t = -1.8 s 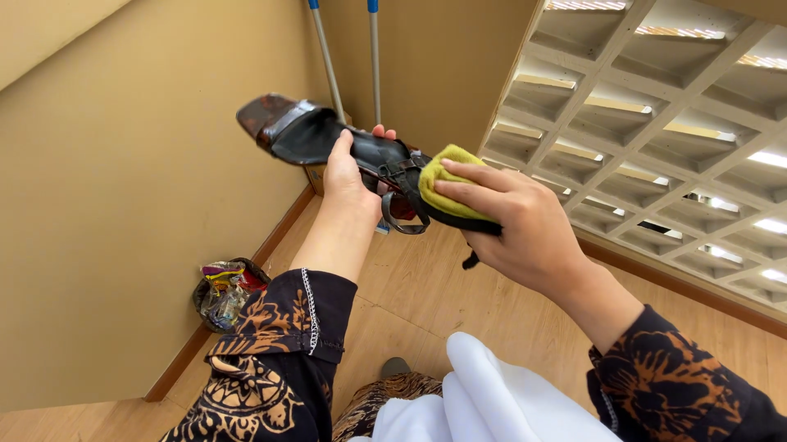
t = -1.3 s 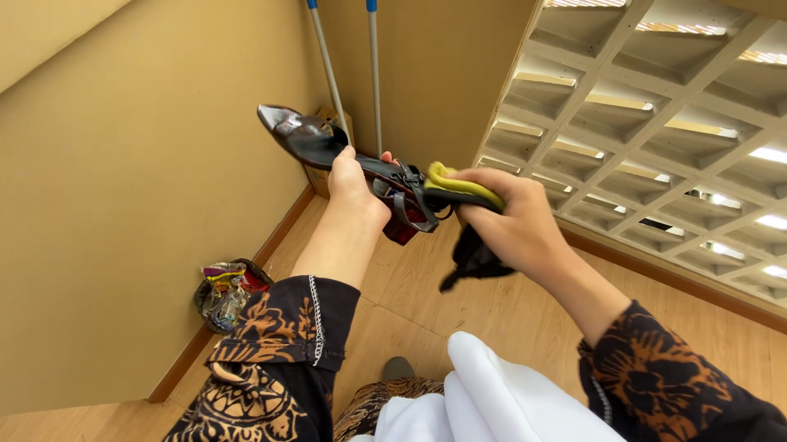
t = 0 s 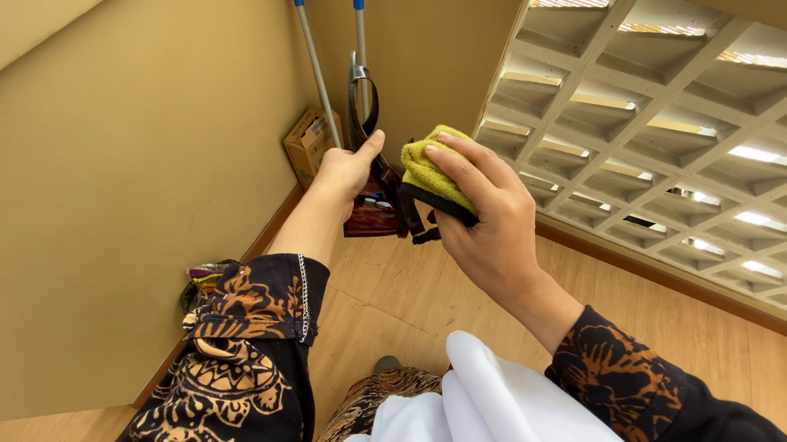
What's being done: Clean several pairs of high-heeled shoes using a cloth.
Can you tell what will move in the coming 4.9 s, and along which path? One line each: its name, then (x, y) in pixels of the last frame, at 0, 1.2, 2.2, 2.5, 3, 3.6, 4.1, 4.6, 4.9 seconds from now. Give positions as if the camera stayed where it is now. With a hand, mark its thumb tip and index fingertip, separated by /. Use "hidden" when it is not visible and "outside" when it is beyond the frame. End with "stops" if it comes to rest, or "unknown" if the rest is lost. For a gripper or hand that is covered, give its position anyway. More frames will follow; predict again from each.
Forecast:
yellow-green cloth with black trim: (437, 176) (417, 135) (477, 192) (434, 209) (362, 222) (265, 118) (154, 7) outside outside
tortoiseshell block-heel sandal: (371, 166) (414, 226) (351, 188) (308, 173) (275, 158) (194, 36) outside outside outside
left hand: (380, 132)/(370, 163) (414, 198)/(429, 216) (351, 179)/(380, 189) (295, 158)/(316, 153) (248, 145)/(279, 134) (127, 34)/(169, 74) outside outside outside
right hand: (442, 201)/(428, 152) (429, 188)/(400, 133) (486, 202)/(462, 183) (433, 178)/(426, 152) (300, 205)/(318, 174) (200, 66)/(217, 56) outside outside outside

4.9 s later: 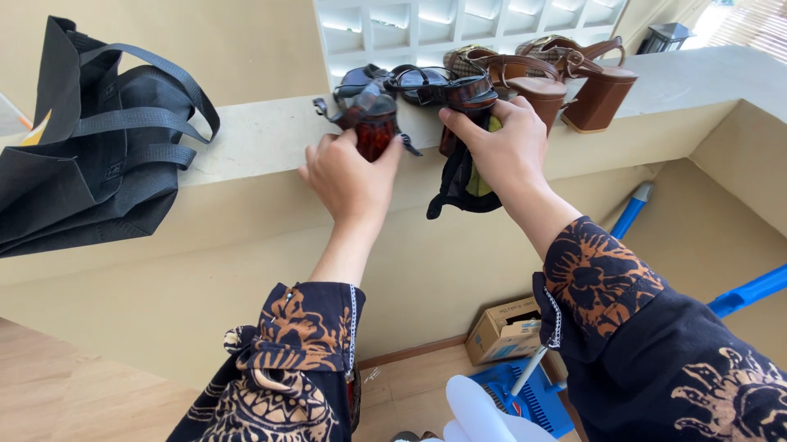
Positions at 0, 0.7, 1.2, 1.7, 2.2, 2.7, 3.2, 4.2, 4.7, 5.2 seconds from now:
yellow-green cloth with black trim: (467, 174) (461, 178) (475, 176) (504, 196) (582, 315) outside outside hidden hidden hidden
left hand: (399, 140)/(367, 144) (407, 137)/(373, 139) (408, 140)/(374, 140) (410, 165)/(368, 145) (548, 278)/(548, 288) outside outside unknown
right hand: (443, 117)/(465, 112) (435, 116)/(454, 113) (444, 117)/(461, 108) (494, 165)/(526, 127) (606, 281)/(583, 287) outside outside unknown

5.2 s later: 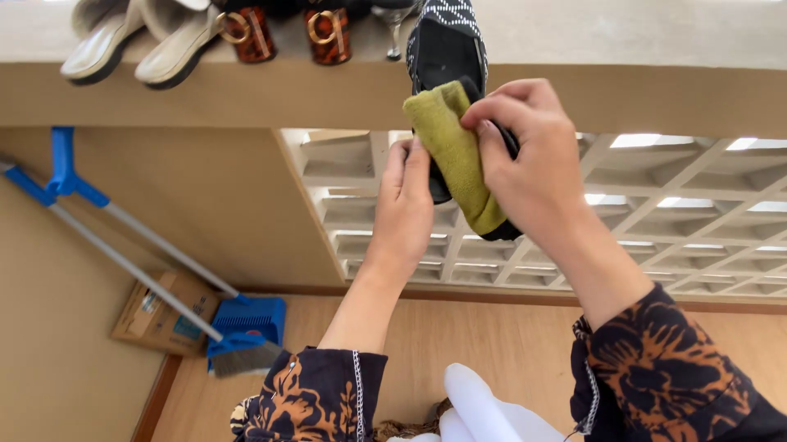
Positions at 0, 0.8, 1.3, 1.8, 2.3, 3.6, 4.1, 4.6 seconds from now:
yellow-green cloth with black trim: (461, 157) (295, 376) (235, 418) (327, 318) (314, 375) (291, 365) (278, 362) outside
black rhinestone mule with silver heel: (445, 80) (316, 254) (250, 335) (277, 363) (286, 340) (298, 304) (291, 298) (232, 280)
left hand: (416, 146)/(437, 143) (212, 296)/(304, 288) (120, 370)/(243, 340) (239, 411)/(252, 406) (252, 387)/(265, 389) (230, 358)/(273, 321) (250, 342)/(279, 339) (235, 318)/(262, 312)
right hand: (481, 130)/(475, 116) (324, 402)/(283, 351) (245, 435)/(230, 374) (316, 329)/(328, 291) (290, 364)/(307, 329) (291, 369)/(281, 319) (296, 394)/(269, 339) outside/(226, 429)

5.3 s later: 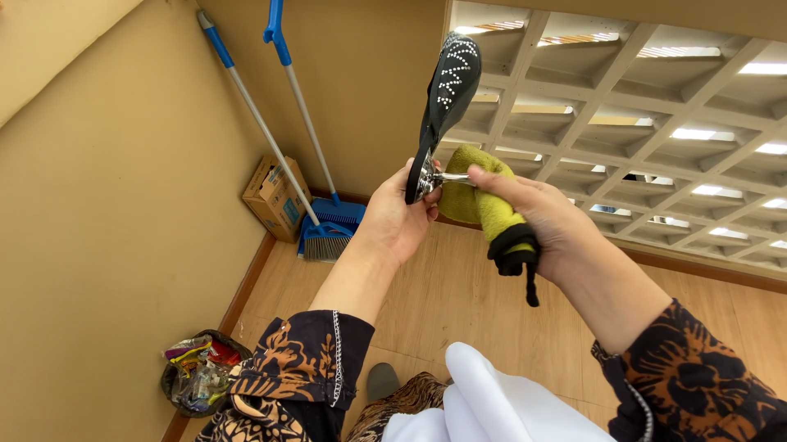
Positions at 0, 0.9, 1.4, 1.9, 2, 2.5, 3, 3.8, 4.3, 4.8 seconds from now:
yellow-green cloth with black trim: (492, 211) (486, 201) (482, 216) (436, 230) (435, 230) (474, 236) (481, 259) (439, 224) (467, 260) (474, 265)
black rhinestone mule with silver heel: (440, 117) (396, 151) (396, 164) (339, 113) (339, 115) (395, 177) (403, 193) (403, 190) (385, 170) (388, 154)
left hand: (416, 156)/(432, 168) (389, 110)/(407, 128) (386, 119)/(400, 140) (388, 115)/(363, 135) (388, 118)/(363, 138) (397, 136)/(409, 147) (363, 145)/(417, 158) (362, 147)/(409, 146) (359, 133)/(404, 153) (382, 161)/(390, 161)
right hand: (486, 164)/(476, 183) (487, 172)/(471, 181) (477, 190)/(467, 185) (432, 238)/(432, 188) (434, 238)/(433, 191) (471, 209)/(456, 212) (476, 244)/(466, 248) (446, 248)/(430, 211) (451, 221)/(438, 229) (447, 217)/(448, 242)

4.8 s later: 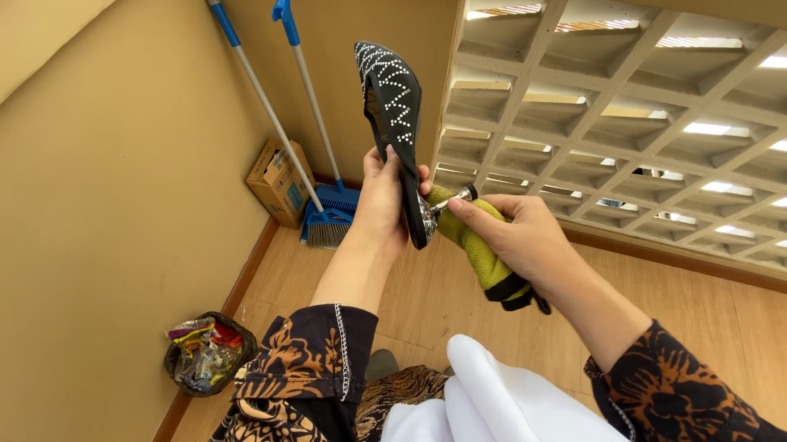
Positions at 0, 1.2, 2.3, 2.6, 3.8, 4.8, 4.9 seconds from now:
yellow-green cloth with black trim: (483, 249) (494, 156) (501, 157) (534, 177) (537, 181) (484, 151) (487, 145)
black rhinestone mule with silver heel: (398, 138) (437, 181) (459, 224) (458, 211) (457, 199) (440, 181) (434, 181)
left hand: (392, 144)/(399, 144) (428, 186)/(429, 190) (454, 257)/(446, 198) (423, 230)/(411, 155) (412, 197)/(408, 144) (426, 212)/(409, 207) (416, 214)/(399, 209)
right hand: (458, 200)/(457, 226) (496, 169)/(492, 130) (508, 171)/(507, 138) (533, 169)/(532, 149) (526, 194)/(531, 165) (481, 164)/(479, 128) (485, 154)/(485, 120)

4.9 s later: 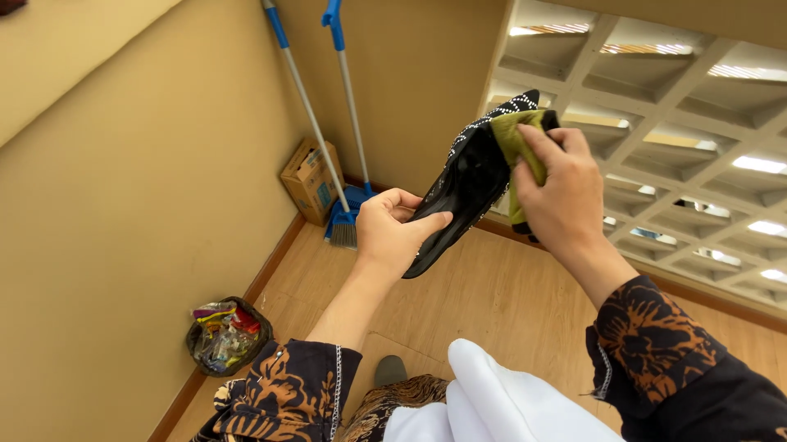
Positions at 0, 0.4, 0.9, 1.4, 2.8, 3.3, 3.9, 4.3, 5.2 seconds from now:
yellow-green cloth with black trim: (523, 153) (443, 212) (223, 233) outside outside (177, 85) (516, 86) (681, 117) (732, 7)
black rhinestone mule with silver heel: (467, 184) (342, 173) (83, 214) outside outside outside hidden hidden hidden
left hand: (444, 214)/(428, 208) (341, 197)/(337, 208) (118, 229)/(121, 222) outside outside (58, 112)/(67, 108) (429, 69)/(425, 65) (599, 8)/(584, 28) outside
right hand: (520, 162)/(523, 128) (434, 187)/(428, 173) (181, 211)/(171, 205) outside outside (149, 53)/(148, 44) (525, 54)/(519, 43) (713, 79)/(704, 69) outside

